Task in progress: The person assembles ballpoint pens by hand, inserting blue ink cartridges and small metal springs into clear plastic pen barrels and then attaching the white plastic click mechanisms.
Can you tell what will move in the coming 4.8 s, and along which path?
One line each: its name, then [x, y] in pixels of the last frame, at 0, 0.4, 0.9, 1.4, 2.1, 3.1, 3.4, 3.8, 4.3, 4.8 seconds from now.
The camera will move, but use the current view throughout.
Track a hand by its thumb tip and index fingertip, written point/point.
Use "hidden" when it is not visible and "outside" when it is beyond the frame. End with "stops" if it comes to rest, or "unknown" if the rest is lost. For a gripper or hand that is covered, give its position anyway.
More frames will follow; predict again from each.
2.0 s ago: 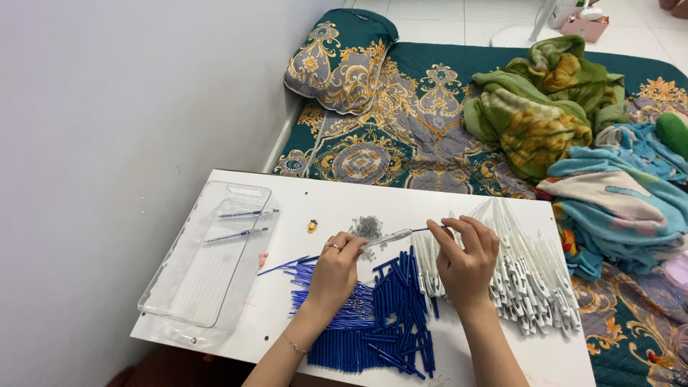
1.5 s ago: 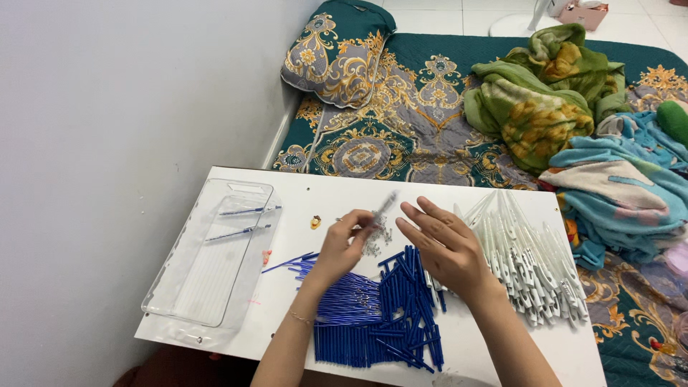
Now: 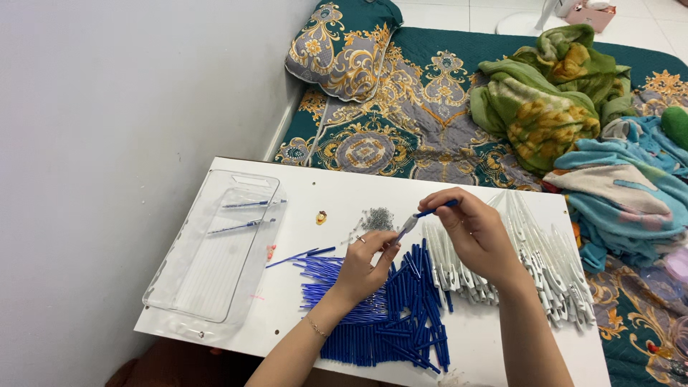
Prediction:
clear pen barrel with white clip: [400, 233] [408, 239] [411, 240] [409, 241] [403, 251] [406, 250] [407, 250] [412, 251] [369, 208] [229, 228]
dark blue plastic plunger tube: [436, 209] [446, 215] [452, 223] [445, 229] [422, 244] hidden hidden hidden hidden hidden
left hand: [400, 244]/[401, 240] [400, 246]/[409, 242] [398, 246]/[408, 240] [396, 247]/[408, 240] [400, 254]/[408, 245] [406, 255]/[414, 247] [407, 256]/[414, 250] [404, 260]/[416, 254] [366, 239]/[377, 227] [205, 241]/[214, 242]
right hand: [440, 205]/[427, 206] [452, 213]/[438, 214] [452, 221]/[440, 223] [445, 224]/[436, 228] [421, 246]/[412, 249] [419, 227]/[420, 217] [420, 228]/[423, 221] [432, 225]/[428, 219] [445, 216]/[446, 192] [437, 248]/[438, 234]

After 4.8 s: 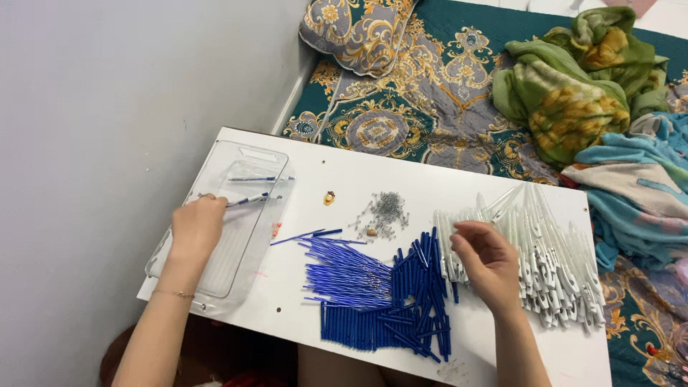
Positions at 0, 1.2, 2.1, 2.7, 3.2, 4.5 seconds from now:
clear pen barrel with white clip: hidden hidden hidden [518, 227] [503, 229] [482, 228]
thin blue ink cartridge: [297, 236] hidden [411, 208] [401, 223] [395, 231] hidden
dark blue plastic plunger tube: [328, 232] [317, 208] [397, 209] [398, 228] hidden [392, 243]
left hand: [211, 214]/[221, 215] [309, 216]/[308, 213] [411, 214]/[415, 210] [407, 228]/[410, 234] [383, 243]/[385, 240] [391, 251]/[390, 250]
right hand: [452, 239]/[455, 224] [461, 235]/[462, 234] [474, 230]/[475, 232] [519, 229]/[516, 223] [506, 229]/[502, 224] [481, 232]/[479, 228]

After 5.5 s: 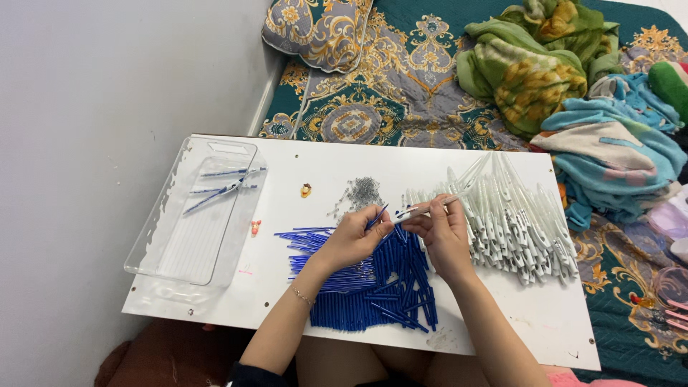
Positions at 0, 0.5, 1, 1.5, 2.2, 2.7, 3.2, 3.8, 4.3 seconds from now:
clear pen barrel with white clip: [426, 207] [411, 213] [405, 220] [440, 206] [427, 212] [413, 214] [405, 220] [421, 211] [429, 208]
thin blue ink cartridge: [377, 216] [358, 206] [351, 199] [387, 222] [386, 222] [389, 220] hidden hidden hidden
dark blue plastic plunger tube: [371, 224] [353, 213] [348, 210] [368, 231] hidden hidden [353, 210] [367, 202] [381, 201]
left hand: [392, 223]/[389, 228] [390, 214]/[378, 212] [366, 199]/[368, 207] [391, 221]/[398, 221] [381, 224]/[385, 212] [333, 233]/[335, 231] [357, 210]/[358, 210] [374, 204]/[375, 196] [381, 206]/[378, 198]
right hand: [438, 202]/[434, 202] [424, 208]/[420, 212] [415, 211]/[409, 215] [456, 203]/[450, 205] [429, 210]/[431, 209] [423, 211]/[415, 213] [420, 218]/[412, 215] [431, 212]/[432, 208] [434, 209]/[437, 206]

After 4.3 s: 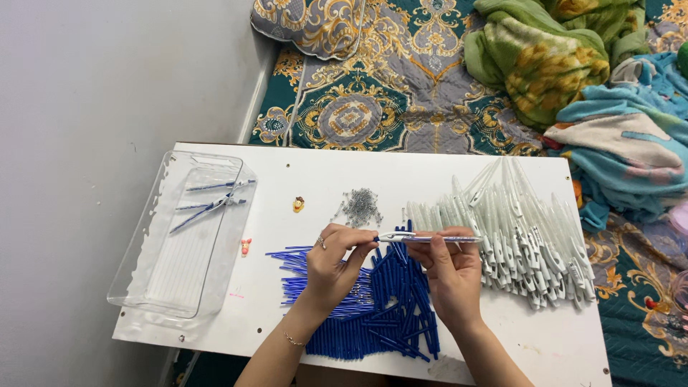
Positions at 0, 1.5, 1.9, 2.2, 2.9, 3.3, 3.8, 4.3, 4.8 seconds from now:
clear pen barrel with white clip: [430, 239] [432, 247] [429, 255] [425, 253] [432, 249] [431, 246] [427, 257] [429, 260] [428, 263]
dark blue plastic plunger tube: [375, 239] [376, 259] hidden hidden hidden hidden hidden hidden hidden
left hand: [375, 243]/[372, 238] [389, 265]/[386, 249] [391, 280]/[390, 262] [390, 278]/[388, 257] [378, 260]/[382, 239] [377, 239]/[377, 233] [373, 251]/[371, 254] [374, 257]/[371, 263] [378, 267]/[373, 268]
right hand: [436, 240]/[440, 237] [443, 254]/[448, 247] [438, 262]/[443, 255] [435, 261]/[440, 253] [437, 259]/[444, 254] [440, 260]/[449, 258] [434, 269]/[442, 265] stops

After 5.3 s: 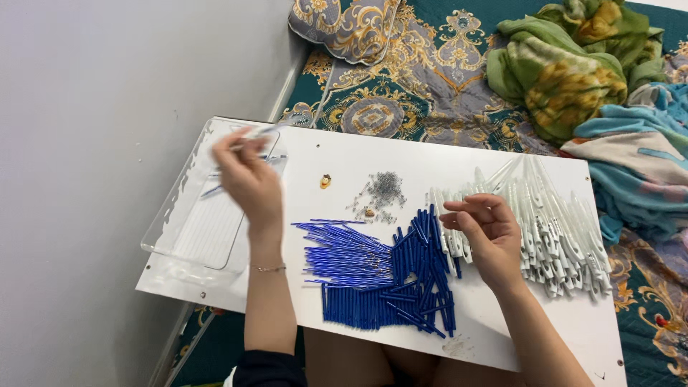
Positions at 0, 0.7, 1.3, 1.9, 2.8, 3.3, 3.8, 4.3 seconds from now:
clear pen barrel with white clip: [258, 134] [249, 192] [244, 226] stops
clear pen barrel with white clip: hidden hidden hidden hidden hidden [444, 244] [448, 242] [429, 252]
thin blue ink cartridge: hidden hidden hidden hidden [357, 221] [385, 215] [424, 206] [405, 221]
left hand: [245, 140]/[246, 134] [272, 158]/[260, 141] [384, 217]/[383, 214] [386, 186]/[386, 206] [348, 221]/[351, 221] [409, 217]/[411, 213] [397, 190]/[407, 183] [388, 191]/[404, 186]
right hand: [461, 215]/[470, 201] [434, 227]/[434, 215] [432, 230]/[432, 223] [450, 228]/[461, 230] [456, 213]/[461, 215] [420, 241]/[425, 236] [426, 234]/[421, 238] [408, 242]/[402, 238]

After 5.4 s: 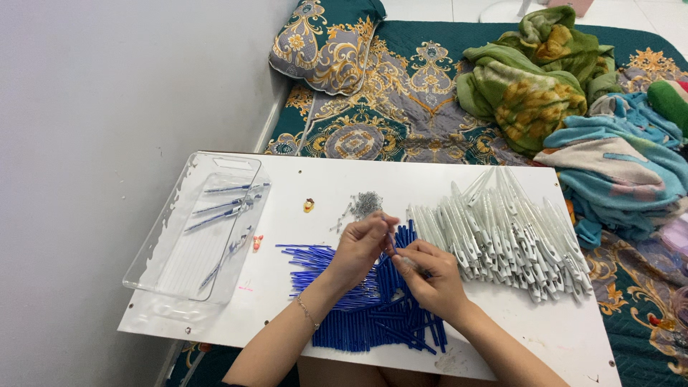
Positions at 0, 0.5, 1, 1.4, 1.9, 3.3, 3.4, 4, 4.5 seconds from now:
clear pen barrel with white clip: [411, 263] [455, 231] [489, 213] [484, 214] [452, 213] [442, 225] stops
thin blue ink cartridge: [391, 243] [401, 220] [422, 235] [423, 241] hidden hidden hidden hidden hidden
left hand: [384, 225]/[399, 223] [403, 232]/[413, 235] [417, 251]/[421, 253] [415, 248]/[422, 252] [351, 200]/[381, 203] [382, 218]/[380, 211] [385, 219]/[383, 212] [382, 222]/[389, 215] [378, 221]/[384, 218]
right hand: [396, 259]/[390, 257] [464, 219]/[447, 211] [484, 216]/[474, 197] [476, 216]/[467, 202] [463, 214]/[450, 216] [441, 221]/[445, 220] [438, 222]/[444, 221] [441, 223]/[444, 227] [444, 225]/[446, 230]

